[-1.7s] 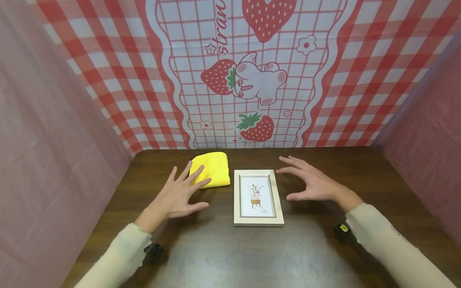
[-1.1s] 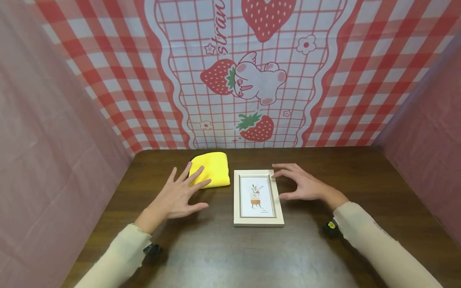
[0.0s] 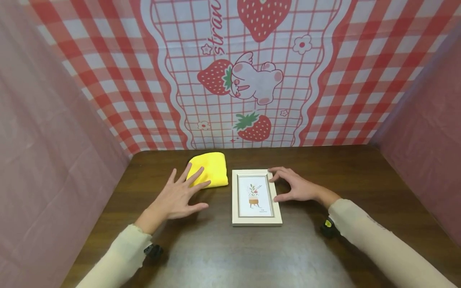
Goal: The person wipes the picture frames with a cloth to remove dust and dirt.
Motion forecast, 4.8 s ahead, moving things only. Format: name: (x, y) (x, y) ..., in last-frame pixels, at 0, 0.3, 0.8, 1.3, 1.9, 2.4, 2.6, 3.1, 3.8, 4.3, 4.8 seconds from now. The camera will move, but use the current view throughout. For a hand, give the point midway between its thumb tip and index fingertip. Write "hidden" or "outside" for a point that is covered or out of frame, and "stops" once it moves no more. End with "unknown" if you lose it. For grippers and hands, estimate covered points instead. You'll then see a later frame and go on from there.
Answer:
yellow cloth with black trim: (209, 170) (209, 170) (209, 170) (209, 170) (209, 170) (210, 168) (209, 168) (209, 167) (208, 166) (208, 163) (218, 167)
left hand: (214, 193) (214, 193) (215, 188) (216, 178) (219, 179) (220, 175) (218, 173) (216, 171) (215, 169) (214, 165) (222, 169)

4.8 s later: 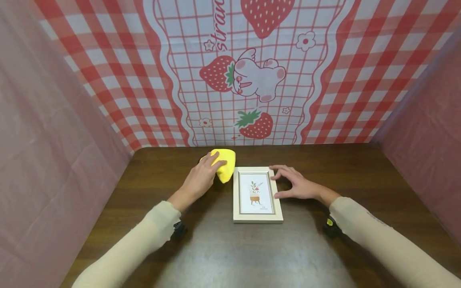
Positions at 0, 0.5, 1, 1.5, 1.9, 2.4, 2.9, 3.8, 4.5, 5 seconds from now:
yellow cloth with black trim: (220, 164) (229, 171) (231, 173) (230, 174) (230, 174) (229, 179) (230, 189) (230, 196) (230, 183) (230, 174)
left hand: (223, 166) (232, 174) (237, 178) (237, 178) (237, 179) (237, 184) (237, 196) (238, 201) (239, 186) (239, 179)

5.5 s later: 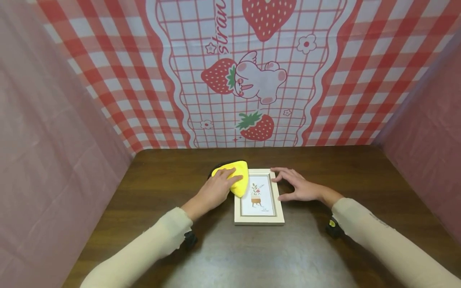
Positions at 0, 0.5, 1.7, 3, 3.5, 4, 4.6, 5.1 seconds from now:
yellow cloth with black trim: (231, 177) (230, 181) (229, 200) (230, 185) (231, 175) (229, 172) (220, 166) (223, 171)
left hand: (240, 181) (240, 186) (239, 206) (239, 189) (240, 179) (237, 174) (227, 168) (228, 165)

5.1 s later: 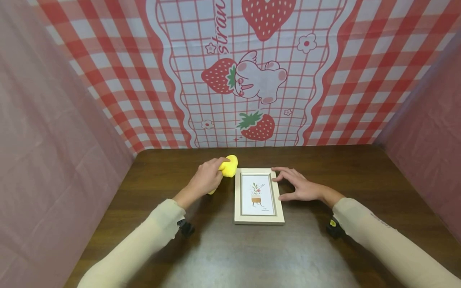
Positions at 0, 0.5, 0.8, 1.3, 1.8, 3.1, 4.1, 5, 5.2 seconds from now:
yellow cloth with black trim: (223, 170) (228, 174) (229, 177) (230, 178) (230, 182) (231, 207) (232, 195) (231, 178) (231, 178)
left hand: (229, 165) (235, 167) (236, 170) (236, 173) (237, 176) (236, 201) (237, 187) (237, 172) (238, 172)

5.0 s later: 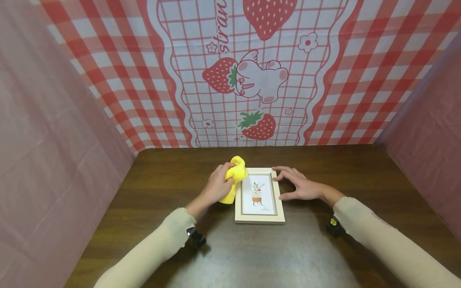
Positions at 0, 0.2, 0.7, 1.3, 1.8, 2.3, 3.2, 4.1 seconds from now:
yellow cloth with black trim: (232, 178) (232, 178) (231, 183) (232, 199) (233, 206) (232, 197) (234, 178) (222, 179)
left hand: (238, 172) (239, 172) (238, 177) (237, 193) (237, 199) (237, 189) (240, 171) (226, 173)

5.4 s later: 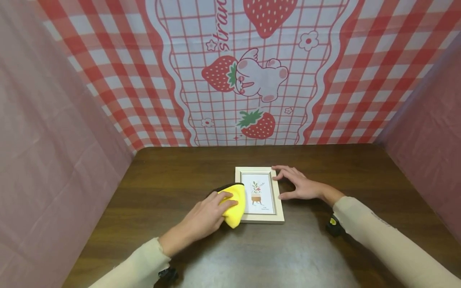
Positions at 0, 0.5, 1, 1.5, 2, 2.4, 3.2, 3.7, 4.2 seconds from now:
yellow cloth with black trim: (228, 202) (229, 205) (232, 207) (244, 207) (250, 207) (258, 208) (248, 208) (236, 207) (226, 208)
left hand: (236, 207) (239, 211) (245, 212) (259, 212) (266, 214) (275, 215) (266, 218) (250, 217) (239, 216)

